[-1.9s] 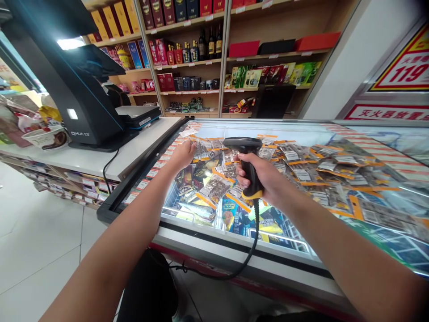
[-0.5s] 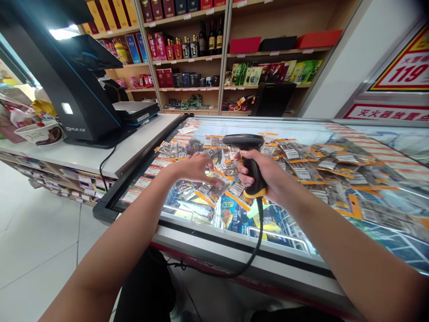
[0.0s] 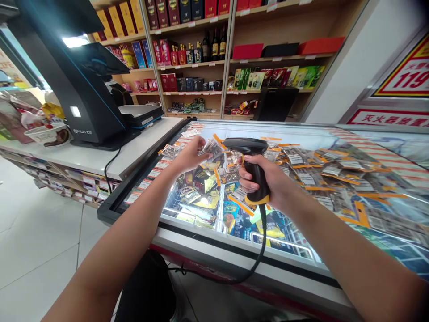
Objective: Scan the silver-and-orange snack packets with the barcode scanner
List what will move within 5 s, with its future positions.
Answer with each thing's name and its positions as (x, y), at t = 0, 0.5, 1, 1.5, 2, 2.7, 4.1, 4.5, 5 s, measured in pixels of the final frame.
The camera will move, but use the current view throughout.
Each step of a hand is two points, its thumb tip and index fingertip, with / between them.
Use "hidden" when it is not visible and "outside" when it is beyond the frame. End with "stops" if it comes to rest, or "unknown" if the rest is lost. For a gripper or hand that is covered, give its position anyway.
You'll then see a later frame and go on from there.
black and yellow barcode scanner: (252, 166) (253, 165) (257, 162) (253, 167) (253, 167) (254, 164) (254, 166) (257, 172) (255, 175)
silver-and-orange snack packet: (212, 149) (208, 144) (200, 146) (188, 147) (188, 147) (188, 147) hidden hidden hidden
silver-and-orange snack packet: hidden hidden (219, 146) (217, 149) (215, 149) (213, 153) (189, 148) stops
silver-and-orange snack packet: (228, 174) (228, 174) (228, 174) (228, 174) (228, 174) (228, 174) (226, 174) (211, 165) (211, 165)
left hand: (211, 155)/(204, 148) (206, 150)/(198, 146) (205, 147)/(205, 135) (212, 155)/(214, 153) (202, 154)/(207, 152) (226, 157)/(220, 143) (229, 185)/(226, 170) (206, 171)/(218, 163) (212, 173)/(215, 163)
right hand: (242, 158)/(243, 163) (242, 157)/(244, 164) (247, 152)/(246, 158) (242, 158)/(243, 164) (244, 159)/(244, 165) (244, 154)/(243, 161) (242, 157)/(240, 163) (242, 167)/(252, 178) (239, 165)/(247, 179)

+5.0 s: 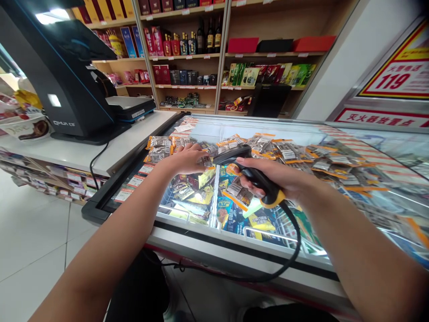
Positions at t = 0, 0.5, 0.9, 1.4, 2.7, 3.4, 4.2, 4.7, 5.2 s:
black and yellow barcode scanner: (249, 170) (273, 147) (261, 157) (250, 162) (255, 158) (251, 166) (257, 157) (261, 155) (256, 165)
silver-and-orange snack packet: (204, 160) (185, 154) (185, 154) (185, 154) hidden hidden hidden hidden hidden
silver-and-orange snack packet: (238, 191) (238, 192) (219, 183) (214, 181) (186, 154) (181, 149) (181, 149) hidden hidden
silver-and-orange snack packet: hidden (236, 167) (236, 167) (236, 167) (236, 167) (236, 167) (236, 167) (236, 167) (210, 164)
silver-and-orange snack packet: hidden (229, 149) (229, 149) (229, 149) (229, 149) (229, 149) (210, 154) (201, 156) hidden
left hand: (206, 169)/(209, 158) (236, 204)/(247, 187) (216, 195)/(220, 183) (215, 193)/(219, 172) (195, 162)/(191, 143) (219, 181)/(218, 164) (219, 165)/(216, 160) (229, 170)/(223, 157) (193, 163)/(214, 158)
right hand: (234, 160)/(241, 173) (263, 135)/(260, 141) (248, 144)/(249, 155) (236, 152)/(235, 160) (242, 147)/(244, 156) (236, 155)/(241, 168) (245, 147)/(247, 157) (249, 143)/(248, 153) (240, 155)/(244, 167)

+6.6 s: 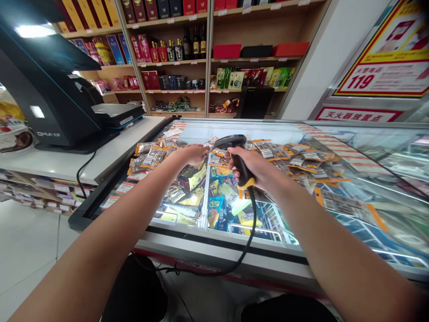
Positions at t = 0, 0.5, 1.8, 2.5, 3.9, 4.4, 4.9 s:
black and yellow barcode scanner: (237, 157) (231, 164) (243, 153) (240, 168) (244, 160) (244, 160) (243, 157)
silver-and-orange snack packet: (208, 148) (197, 155) (168, 155) (168, 155) hidden hidden hidden
silver-and-orange snack packet: hidden hidden (221, 160) (210, 164) (188, 156) (187, 154) hidden
silver-and-orange snack packet: hidden hidden hidden hidden (218, 162) (218, 161) (195, 160)
left hand: (204, 157)/(211, 147) (201, 160)/(204, 149) (217, 169)/(224, 162) (210, 169)/(211, 162) (198, 163)/(201, 153) (225, 191)/(231, 169) (211, 169)/(206, 159)
right hand: (227, 149)/(230, 157) (220, 155)/(222, 164) (234, 142)/(234, 150) (225, 154)/(229, 170) (234, 146)/(233, 159) (234, 145)/(232, 160) (230, 146)/(234, 157)

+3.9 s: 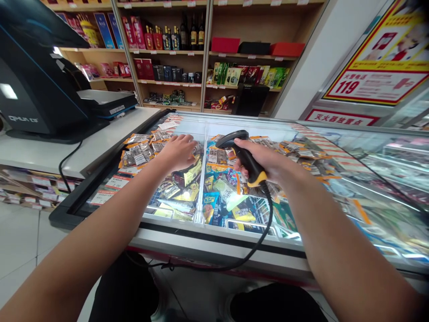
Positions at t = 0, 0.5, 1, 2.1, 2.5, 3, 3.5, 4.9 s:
silver-and-orange snack packet: (217, 157) (217, 156) (193, 154) (189, 149) hidden hidden hidden hidden
left hand: (195, 158)/(198, 147) (223, 187)/(229, 164) (209, 164)/(203, 154) (214, 173)/(203, 157) (226, 185)/(228, 175) (232, 197)/(231, 169) (237, 200)/(230, 167) (237, 202)/(232, 179)
right hand: (234, 140)/(232, 154) (234, 139)/(232, 155) (230, 140)/(233, 152) (228, 144)/(232, 155) (225, 145)/(232, 163) (234, 135)/(231, 150) (237, 137)/(232, 153) (233, 138)/(233, 151)

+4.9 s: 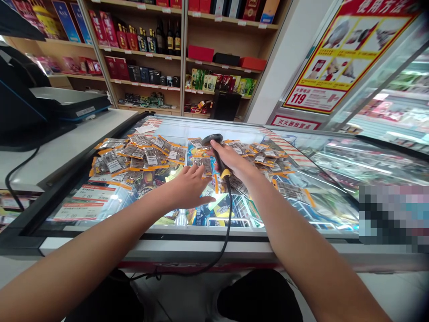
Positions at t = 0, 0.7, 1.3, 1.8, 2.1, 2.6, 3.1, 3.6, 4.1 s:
black and yellow barcode scanner: (218, 155) (217, 161) (219, 159) (228, 144) (227, 145) (220, 153) stops
silver-and-orange snack packet: (200, 165) (201, 166) (201, 167) (169, 152) (143, 155) stops
silver-and-orange snack packet: hidden hidden hidden (195, 143) (195, 145) (173, 162) (164, 171) stops
silver-and-orange snack packet: hidden hidden hidden hidden hidden (198, 157) (195, 158) (179, 159) hidden
left hand: (216, 200)/(211, 179) (216, 204)/(215, 178) (216, 204)/(215, 177) (199, 169)/(182, 159) (207, 158)/(204, 145) (204, 185)/(197, 168) (205, 187)/(198, 170) (205, 180)/(190, 166) (204, 179)/(199, 161)
right hand: (210, 141)/(211, 153) (209, 146)/(210, 161) (210, 145)/(212, 161) (230, 127)/(219, 141) (227, 130)/(220, 142) (216, 136)/(214, 151) (215, 136)/(212, 154) (213, 136)/(212, 153) (216, 135)/(213, 152)

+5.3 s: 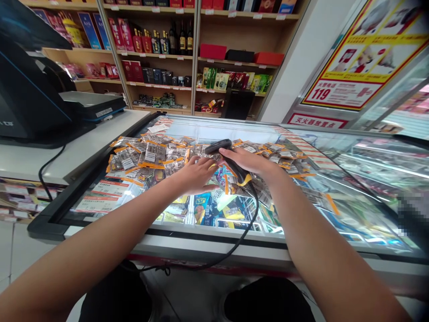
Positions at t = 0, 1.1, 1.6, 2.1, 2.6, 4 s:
black and yellow barcode scanner: (229, 160) (233, 156) (236, 158) (245, 158) (234, 160) (238, 158)
silver-and-orange snack packet: hidden hidden hidden (235, 166) (227, 167) (216, 164)
left hand: (221, 186)/(219, 167) (226, 177)/(214, 159) (221, 184)/(223, 173) (230, 188)/(233, 170) (225, 189)/(233, 178) (218, 187)/(218, 177)
right hand: (217, 150)/(222, 159) (227, 141)/(227, 155) (226, 143)/(231, 159) (232, 145)/(240, 156) (222, 146)/(228, 158) (231, 140)/(230, 162)

